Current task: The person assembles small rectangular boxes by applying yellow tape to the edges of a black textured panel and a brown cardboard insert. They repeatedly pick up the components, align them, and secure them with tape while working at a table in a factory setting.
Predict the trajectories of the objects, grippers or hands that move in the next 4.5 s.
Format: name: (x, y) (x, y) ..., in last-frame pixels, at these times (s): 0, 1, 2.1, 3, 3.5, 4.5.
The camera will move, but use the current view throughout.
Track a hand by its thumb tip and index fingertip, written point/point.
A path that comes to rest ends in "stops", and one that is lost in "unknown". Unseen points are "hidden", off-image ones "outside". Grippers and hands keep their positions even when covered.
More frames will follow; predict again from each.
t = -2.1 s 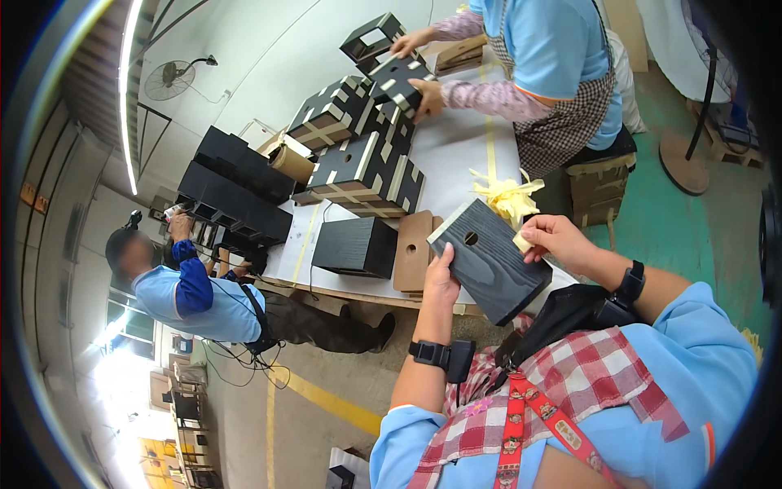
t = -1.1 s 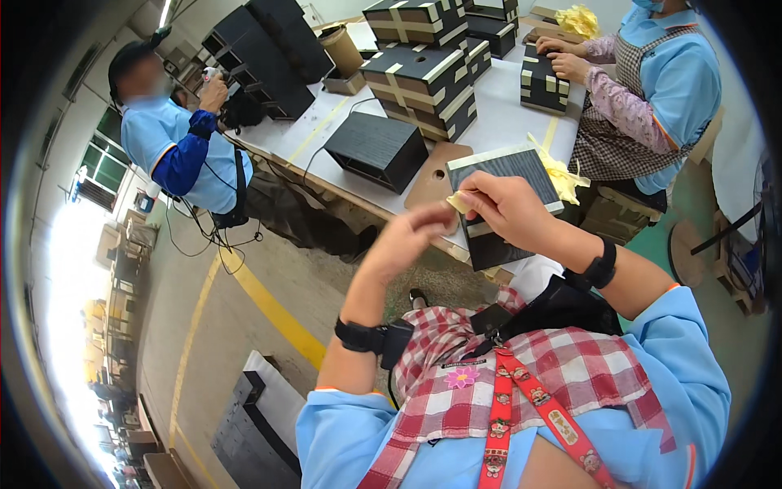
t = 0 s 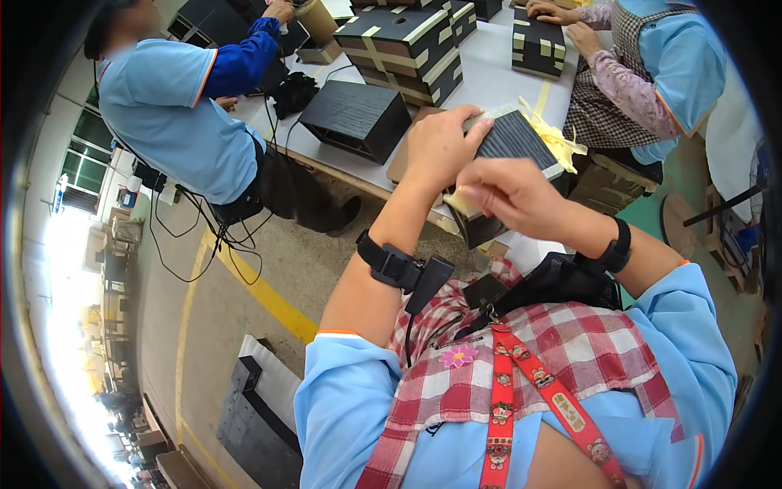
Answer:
black wood-grain box: (503, 169) (503, 171) (500, 180) (507, 173) (505, 182) (541, 188)
crumpled strip of yellow masking tape: (459, 202) (488, 211) (514, 244) (539, 221) (550, 210) (633, 161)
left hand: (488, 123)/(475, 116) (489, 122)/(474, 115) (490, 125)/(480, 117) (492, 126)/(482, 119) (486, 129)/(479, 120) (487, 124)/(491, 108)
right hand: (463, 205)/(463, 195) (518, 240)/(506, 231) (533, 250)/(527, 248) (496, 235)/(489, 225) (574, 217)/(580, 215) (677, 144)/(670, 144)

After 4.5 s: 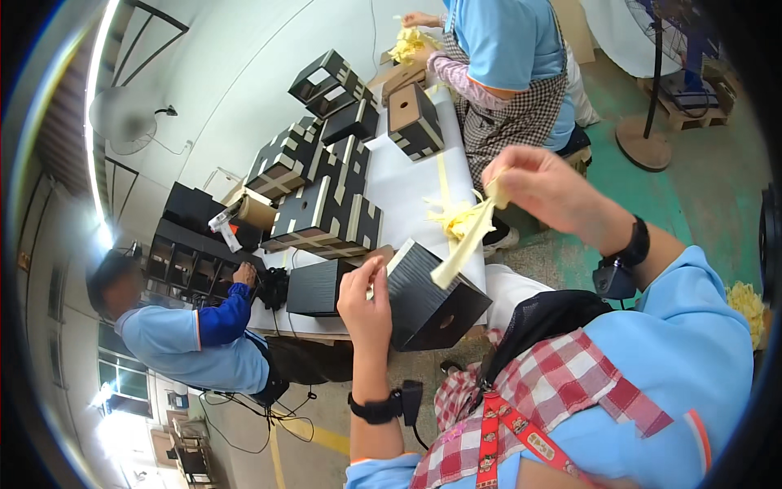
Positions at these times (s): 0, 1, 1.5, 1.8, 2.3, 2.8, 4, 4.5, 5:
black wood-grain box: (434, 297) (399, 303) (399, 303) (399, 303) (399, 303) (399, 303) (445, 285) (440, 300) (445, 298)
crumpled strip of yellow masking tape: (470, 235) (425, 313) (422, 312) (431, 307) (418, 302) (417, 288) (441, 266) (441, 245) (443, 248)
left hand: (382, 271)/(378, 258) (411, 307)/(397, 281) (402, 314)/(404, 292) (409, 312)/(408, 303) (405, 318)/(388, 303) (410, 299)/(411, 298) (459, 343)/(461, 335) (393, 318)/(387, 306) (441, 287)/(427, 265)
right hand: (502, 175)/(500, 179) (446, 344)/(389, 292) (435, 308)/(421, 305) (429, 311)/(423, 308) (416, 296)/(415, 303) (417, 294)/(412, 298) (447, 249)/(440, 250) (448, 248)/(444, 244) (455, 258)/(453, 256)

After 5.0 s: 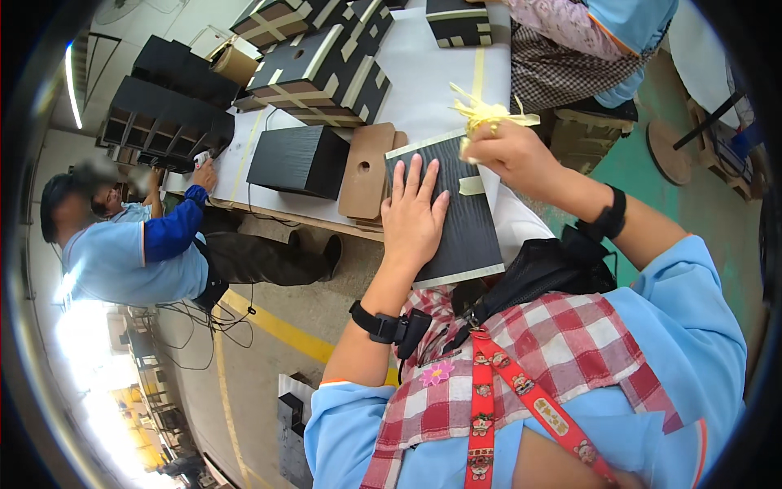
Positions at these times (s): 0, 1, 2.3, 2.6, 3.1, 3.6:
crumpled strip of yellow masking tape: (467, 149) (539, 147) (492, 173) (534, 179) (475, 237) (461, 219)
left hand: (444, 195)/(434, 163) (439, 193)/(427, 164) (438, 192)/(426, 162) (436, 191)/(423, 163) (463, 238)/(455, 230) (447, 246)/(442, 240)
right hand: (478, 166)/(475, 163) (543, 145)/(533, 146) (481, 179)/(480, 185) (535, 181)/(536, 187) (479, 237)/(475, 248) (470, 211)/(457, 172)

